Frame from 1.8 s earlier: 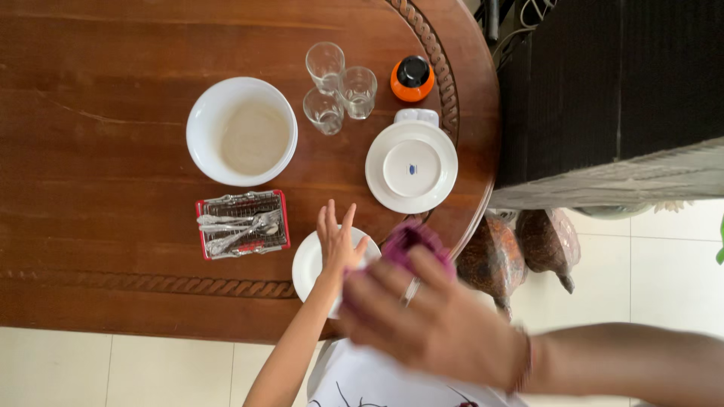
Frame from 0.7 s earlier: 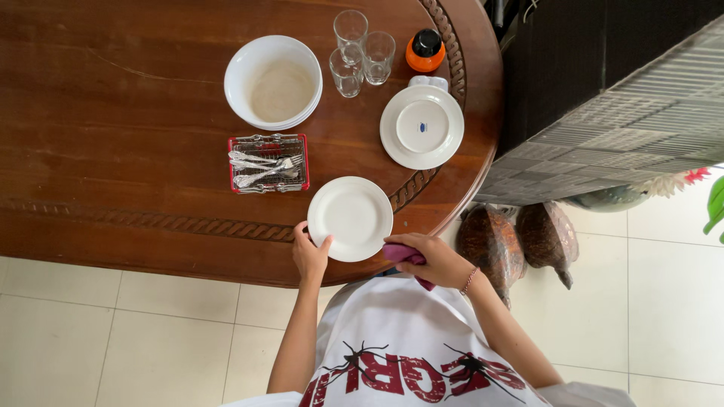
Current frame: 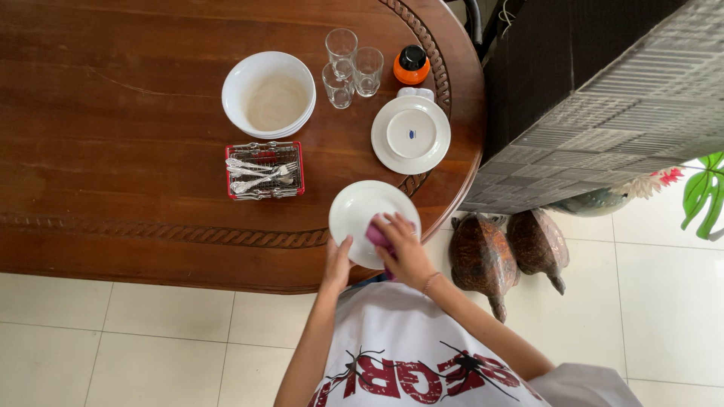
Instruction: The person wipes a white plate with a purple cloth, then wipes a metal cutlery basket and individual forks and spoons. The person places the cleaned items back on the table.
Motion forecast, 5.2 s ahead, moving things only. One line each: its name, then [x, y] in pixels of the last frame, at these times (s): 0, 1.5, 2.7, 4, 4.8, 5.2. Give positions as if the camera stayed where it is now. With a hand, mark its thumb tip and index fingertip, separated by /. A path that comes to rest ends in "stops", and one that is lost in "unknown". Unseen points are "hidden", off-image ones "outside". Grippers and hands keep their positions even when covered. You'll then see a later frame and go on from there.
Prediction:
white plate: [374, 224] [405, 206] [433, 241] [404, 227] [408, 239] [380, 220]
purple cloth: [382, 240] [383, 186] [372, 206] [423, 179] [359, 203] [379, 167]
left hand: [349, 237]/[345, 225] [330, 227]/[335, 212] [364, 250]/[367, 236] [346, 220]/[360, 214] [351, 229]/[367, 219] [332, 225]/[350, 217]
right hand: [376, 250]/[375, 219] [369, 215]/[364, 183] [364, 234]/[354, 210] [409, 189]/[401, 159] [362, 221]/[352, 193] [377, 183]/[373, 155]

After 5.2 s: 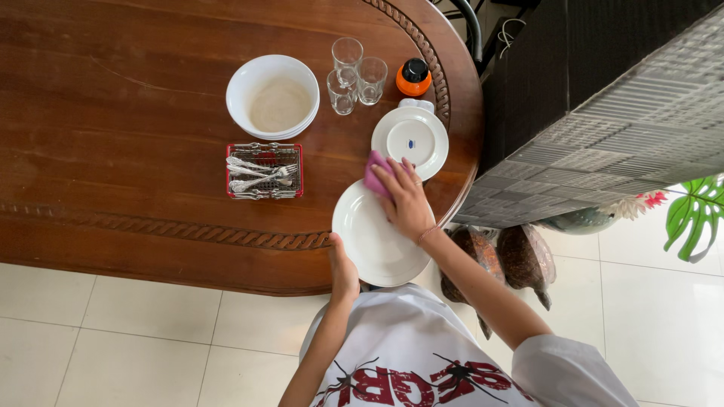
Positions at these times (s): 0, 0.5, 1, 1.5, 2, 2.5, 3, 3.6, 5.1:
white plate: [382, 232] [359, 219] [362, 218] [383, 223] [384, 214] [382, 212] [382, 212] [386, 214] [383, 203]
purple cloth: [381, 179] [392, 202] [391, 202] [393, 193] [403, 200] [402, 195] [386, 200] [381, 208] [394, 159]
left hand: [331, 234]/[348, 227] [307, 234]/[318, 224] [310, 235]/[324, 223] [331, 236]/[345, 225] [336, 221]/[351, 213] [336, 221]/[351, 214] [335, 209]/[352, 206] [340, 214]/[354, 207] [331, 210]/[347, 201]
right hand: [378, 194]/[376, 166] [390, 226]/[381, 196] [385, 226]/[377, 196] [388, 217]/[380, 186] [399, 225]/[391, 193] [400, 220]/[391, 189] [384, 225]/[374, 194] [386, 235]/[370, 205] [389, 186]/[380, 154]

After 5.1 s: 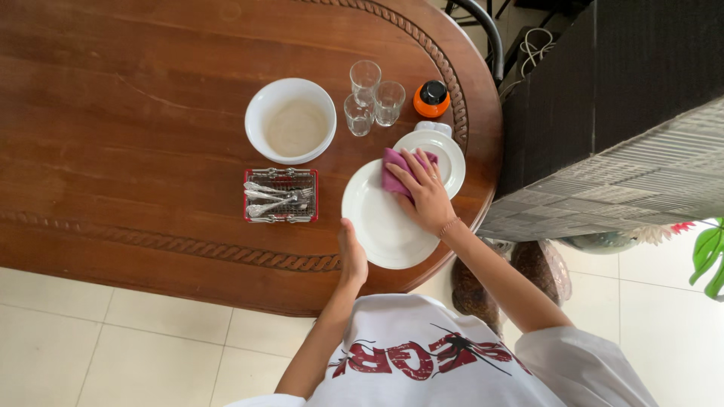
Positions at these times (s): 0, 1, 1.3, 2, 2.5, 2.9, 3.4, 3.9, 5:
white plate: [394, 214] [395, 254] [390, 267] [366, 280] [381, 268] [385, 263] [365, 231] [348, 222] [357, 252]
purple cloth: [404, 172] [388, 271] [431, 288] [345, 278] [361, 259] [360, 269] [338, 240] [327, 232] [352, 228]
left hand: [342, 220]/[360, 211] [353, 230]/[373, 237] [346, 245]/[355, 242] [322, 259]/[338, 273] [334, 249]/[352, 257] [334, 238]/[353, 247] [333, 225]/[345, 225] [327, 219]/[338, 221] [313, 237]/[327, 235]
right hand: [399, 198]/[390, 167] [388, 294]/[378, 261] [403, 287]/[413, 271] [327, 298]/[335, 270] [336, 282]/[345, 249] [539, 379]/[541, 369] outside outside [328, 246]/[336, 217]

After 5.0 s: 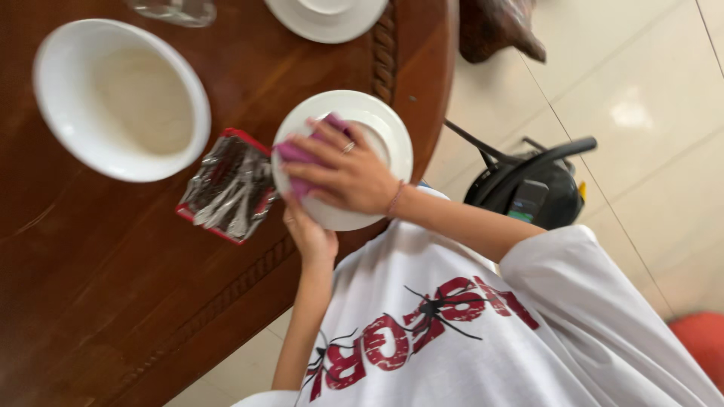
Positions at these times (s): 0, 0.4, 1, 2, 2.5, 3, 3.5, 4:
white plate: [342, 159] [315, 117] [268, 97] [332, 140] [317, 165] [325, 169] [309, 189] [324, 178]
purple cloth: [311, 156] [327, 136] [261, 90] [319, 113] [293, 191] [309, 208] [340, 178] [332, 152]
left hand: [290, 192]/[302, 170] [274, 168]/[297, 148] [248, 140]/[274, 132] [306, 184]/[332, 180] [293, 211]/[309, 193] [308, 217]/[325, 198] [296, 236]/[327, 219] [305, 223]/[337, 216]
right hand: [308, 195]/[284, 164] [325, 168]/[299, 141] [275, 121]/[239, 95] [314, 130]/[284, 102] [307, 213]/[270, 201] [320, 231]/[287, 218] [339, 192]/[309, 170] [319, 157]/[287, 132]

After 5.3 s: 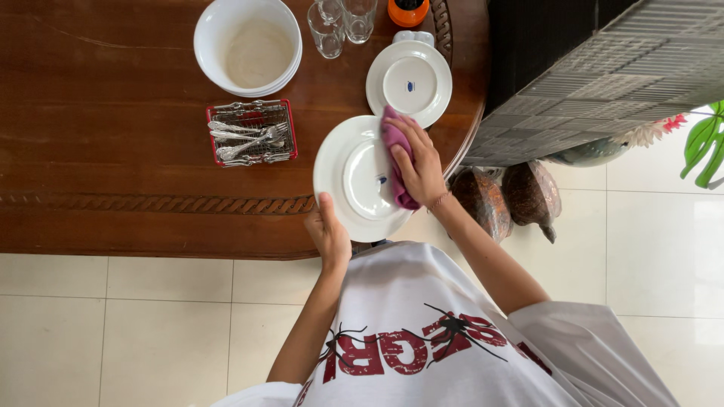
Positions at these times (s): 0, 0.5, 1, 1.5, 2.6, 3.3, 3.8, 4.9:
white plate: [366, 179] [384, 188] [378, 181] [365, 169] [397, 164] [382, 178] [395, 192] [357, 179]
purple cloth: [400, 156] [374, 162] [371, 180] [384, 183] [455, 162] [368, 190] [360, 170] [371, 184]
left hand: [323, 197]/[345, 201] [344, 195]/[358, 214] [339, 193]/[355, 208] [333, 186]/[348, 205] [340, 194]/[318, 159] [320, 190]/[347, 174] [337, 192]/[356, 179] [303, 206]/[325, 184]
right hand: [393, 150]/[388, 121] [369, 167]/[358, 137] [366, 201]/[353, 172] [373, 196]/[365, 165] [444, 147]/[435, 136] [359, 228]/[348, 182] [354, 192]/[340, 164] [360, 209]/[350, 176]

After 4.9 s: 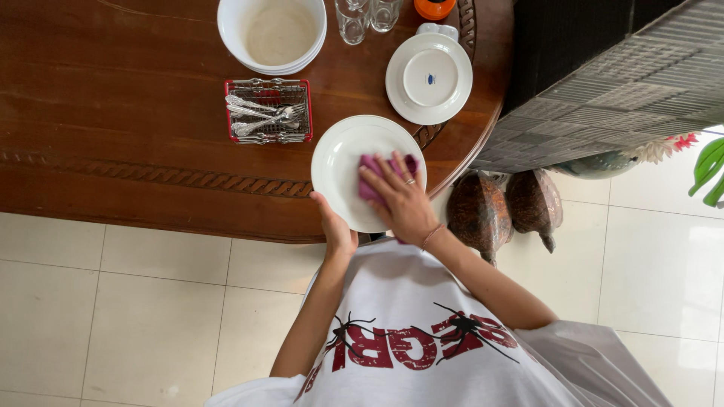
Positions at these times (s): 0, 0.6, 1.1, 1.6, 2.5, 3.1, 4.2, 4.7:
white plate: [369, 173] [364, 173] [378, 182] [395, 194] [379, 186] [394, 199] [366, 181] [411, 165]
purple cloth: [385, 179] [397, 168] [408, 150] [378, 168] [403, 156] [388, 150] [382, 195] [463, 175]
left hand: [312, 195]/[335, 175] [309, 198]/[331, 176] [320, 198]/[342, 182] [337, 200]/[359, 185] [322, 202]/[345, 184] [332, 203]/[358, 187] [302, 178]/[334, 170] [355, 175]/[355, 167]
right hand: [371, 203]/[364, 169] [382, 191]/[378, 157] [392, 165]/[389, 129] [373, 193]/[360, 156] [387, 171]/[386, 135] [374, 172]/[366, 136] [385, 225]/[361, 195] [437, 167]/[437, 148]

